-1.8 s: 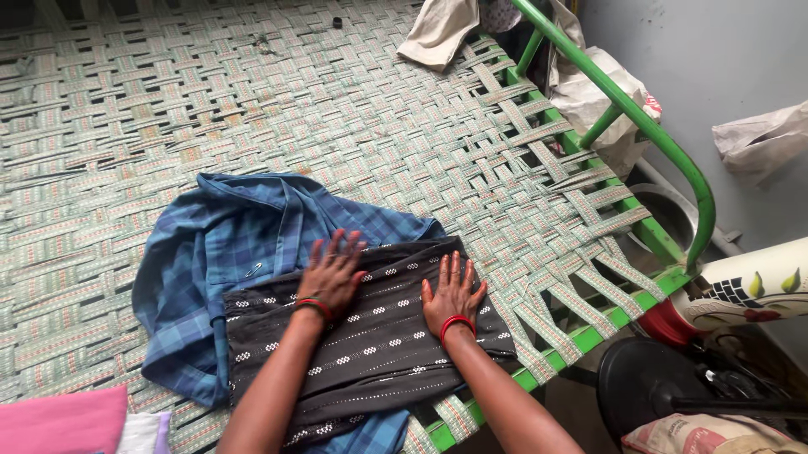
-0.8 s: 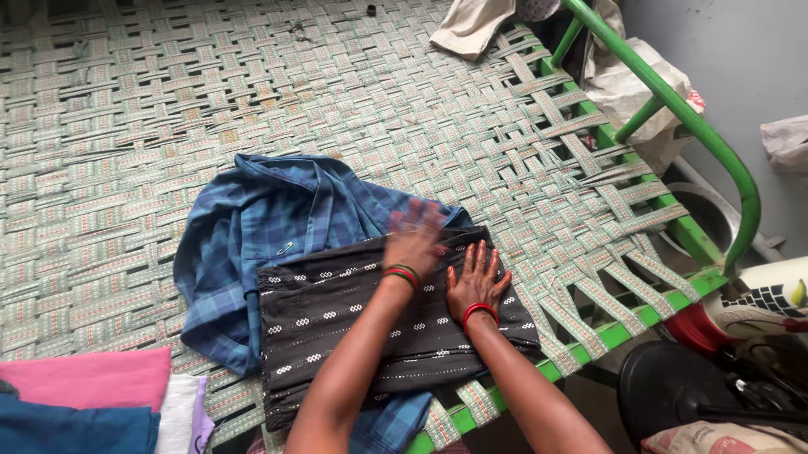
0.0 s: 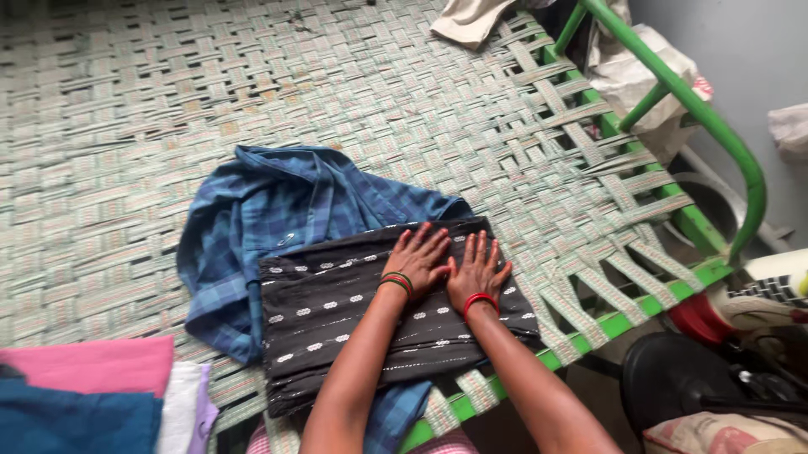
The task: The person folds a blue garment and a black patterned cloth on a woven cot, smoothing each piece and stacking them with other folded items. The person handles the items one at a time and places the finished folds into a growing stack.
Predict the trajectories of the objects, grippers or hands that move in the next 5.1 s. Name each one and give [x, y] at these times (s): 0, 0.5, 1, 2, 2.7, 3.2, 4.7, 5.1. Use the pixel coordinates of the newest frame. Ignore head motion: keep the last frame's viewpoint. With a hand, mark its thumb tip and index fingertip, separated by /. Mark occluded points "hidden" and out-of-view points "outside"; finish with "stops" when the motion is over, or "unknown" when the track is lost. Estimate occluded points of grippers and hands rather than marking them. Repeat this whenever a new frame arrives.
black patterned cloth: [394, 311] [397, 292] [405, 296] [402, 296] [399, 297] [396, 296] [389, 295] [389, 293]
left hand: [447, 265]/[448, 234] [342, 317]/[315, 279] [336, 321]/[315, 288] [329, 322]/[312, 289] [341, 326]/[310, 290] [346, 335]/[306, 290] [328, 325]/[303, 292] [331, 324]/[307, 290]
right hand: [451, 257]/[474, 230] [450, 250]/[474, 226] [378, 275]/[397, 242] [378, 296]/[395, 260] [426, 282]/[449, 249] [384, 314]/[409, 267] [424, 274]/[441, 241] [478, 262]/[503, 240]

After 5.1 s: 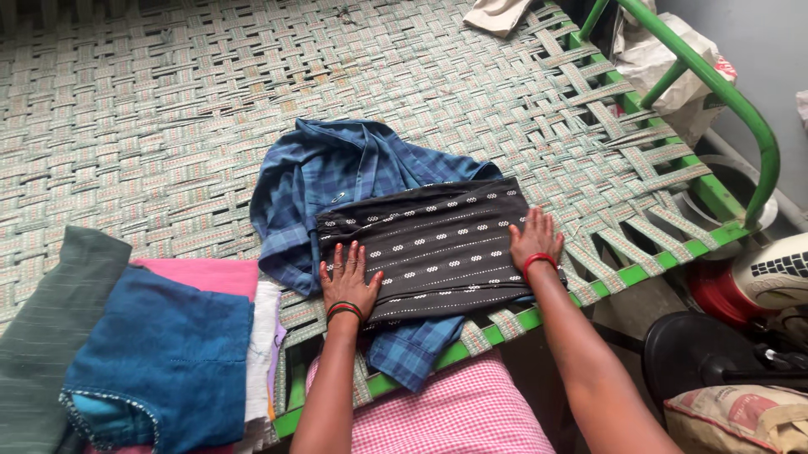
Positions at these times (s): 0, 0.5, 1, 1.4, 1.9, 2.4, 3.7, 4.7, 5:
black patterned cloth: [432, 251] [435, 252] [427, 251] [405, 260] stops
left hand: [381, 274]/[361, 245] [421, 277]/[407, 250] [425, 285]/[416, 260] [420, 284]/[412, 261] [420, 285]/[411, 261] [418, 289]/[409, 257] [450, 310]/[461, 297] [457, 316]/[450, 311] [460, 310]/[449, 310]
right hand: [513, 225]/[537, 205] [531, 244]/[549, 233] [508, 240]/[519, 218] [428, 270]/[432, 258] [429, 299]/[427, 273] [499, 301]/[482, 276] [499, 294]/[500, 287] [474, 275]/[468, 272] [482, 273]/[481, 270]

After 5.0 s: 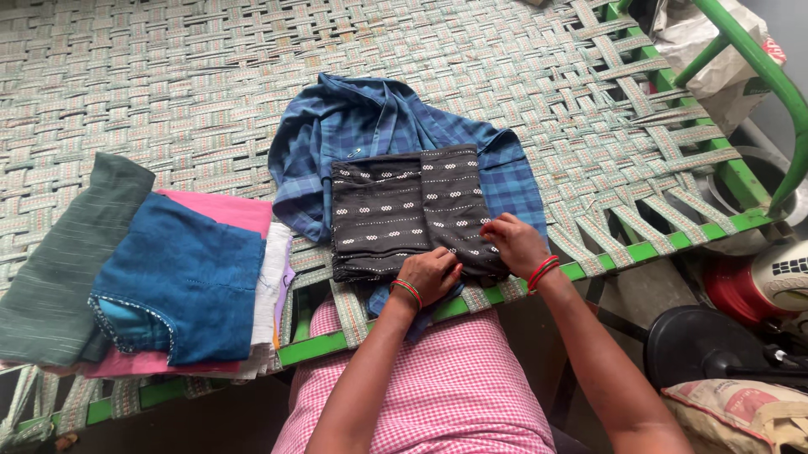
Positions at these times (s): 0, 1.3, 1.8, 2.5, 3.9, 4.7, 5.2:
left hand: [461, 268]/[451, 267] [461, 270]/[449, 269] [460, 270]/[449, 268] [453, 259]/[443, 233] [459, 265]/[451, 264] [459, 263]/[451, 261] [463, 267]/[463, 246]
right hand: [486, 235]/[486, 233] [462, 236]/[464, 233] [458, 241]/[459, 238] [478, 230]/[477, 228] [460, 236]/[469, 237] [484, 226]/[482, 230] [460, 259]/[458, 262]

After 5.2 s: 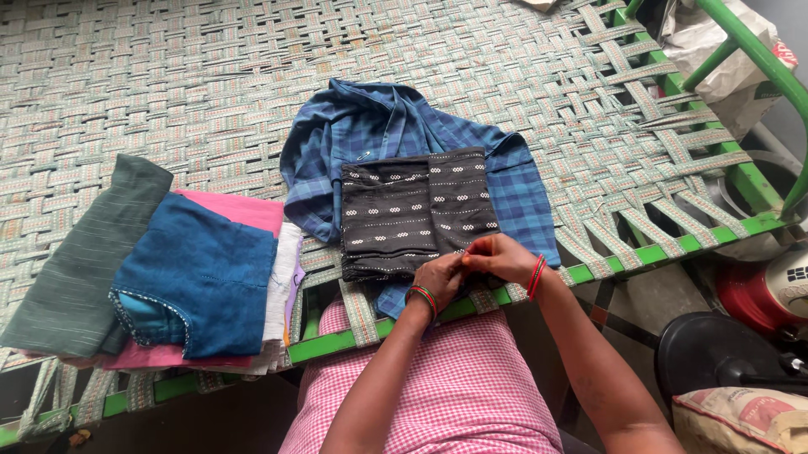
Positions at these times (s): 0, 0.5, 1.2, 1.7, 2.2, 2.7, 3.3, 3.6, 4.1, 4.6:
left hand: [470, 268]/[470, 247] [457, 253]/[453, 257] [448, 245]/[442, 251] [465, 247]/[453, 219] [462, 252]/[453, 227] [459, 250]/[452, 234] [457, 252]/[447, 233] [458, 262]/[438, 229] [454, 270]/[428, 233] [369, 247]/[334, 239]
right hand: [466, 259]/[464, 263] [499, 242]/[499, 247] [503, 245]/[501, 249] [478, 245]/[472, 230] [470, 204]/[480, 182] [447, 197]/[471, 167] [453, 215]/[483, 185] [464, 244]/[486, 211] [481, 262]/[487, 235] [446, 282]/[444, 249]

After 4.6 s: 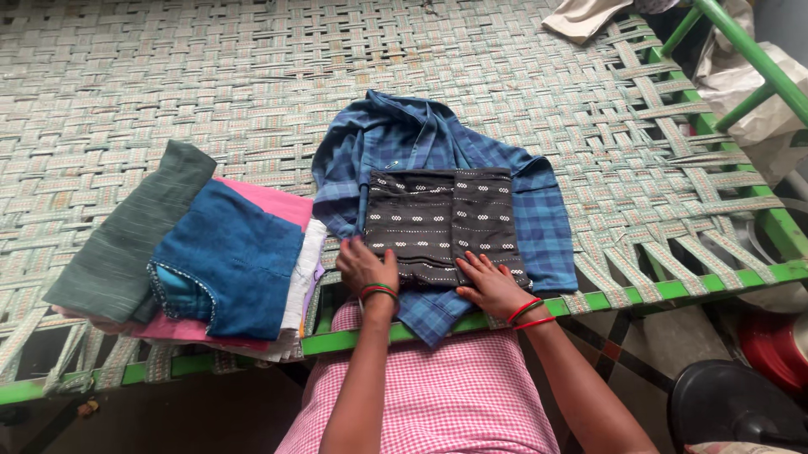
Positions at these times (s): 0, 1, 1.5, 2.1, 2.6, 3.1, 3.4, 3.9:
black patterned cloth: [442, 230] [477, 217] [489, 226] [485, 228] [480, 223] [481, 231] [481, 231] [474, 235]
left hand: [388, 249]/[356, 238] [512, 248]/[500, 232] [503, 270]/[491, 244] [477, 275]/[466, 275] [475, 279]/[466, 273] [476, 283]/[476, 259] [475, 282]/[476, 262] [472, 236]/[474, 225]
right hand: [458, 291]/[458, 260] [516, 235]/[504, 240] [519, 241]/[528, 219] [513, 257]/[521, 244] [467, 244]/[470, 215] [440, 217]/[450, 187] [439, 203]/[459, 175] [493, 189]/[485, 166]

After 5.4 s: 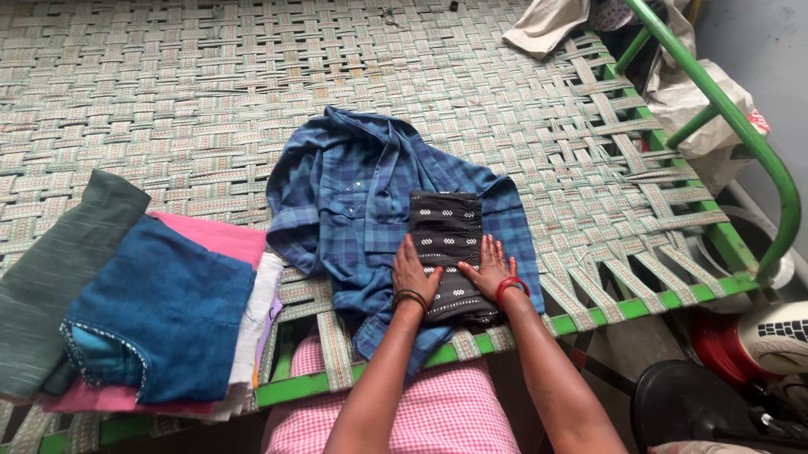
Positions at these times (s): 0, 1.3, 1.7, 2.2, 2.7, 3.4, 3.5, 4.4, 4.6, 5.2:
black patterned cloth: [451, 256] [429, 251] [431, 255] [434, 254] [430, 255] [437, 258] stops
left hand: [441, 268]/[407, 236] [437, 288]/[439, 276] [432, 288]/[399, 251] [433, 293]/[408, 256] [432, 292]/[408, 256] [410, 281]/[388, 256] [384, 279]/[367, 262] [371, 278]/[354, 271] [373, 278]/[361, 271] [357, 256]/[354, 252]
right hand: [459, 264]/[486, 233] [502, 258]/[494, 255] [501, 262]/[498, 258] [424, 265]/[429, 238] [438, 233]/[457, 207] [475, 265]/[497, 240] [475, 268]/[497, 240] [483, 271]/[498, 249] [459, 279]/[464, 263] [404, 321]/[412, 282]

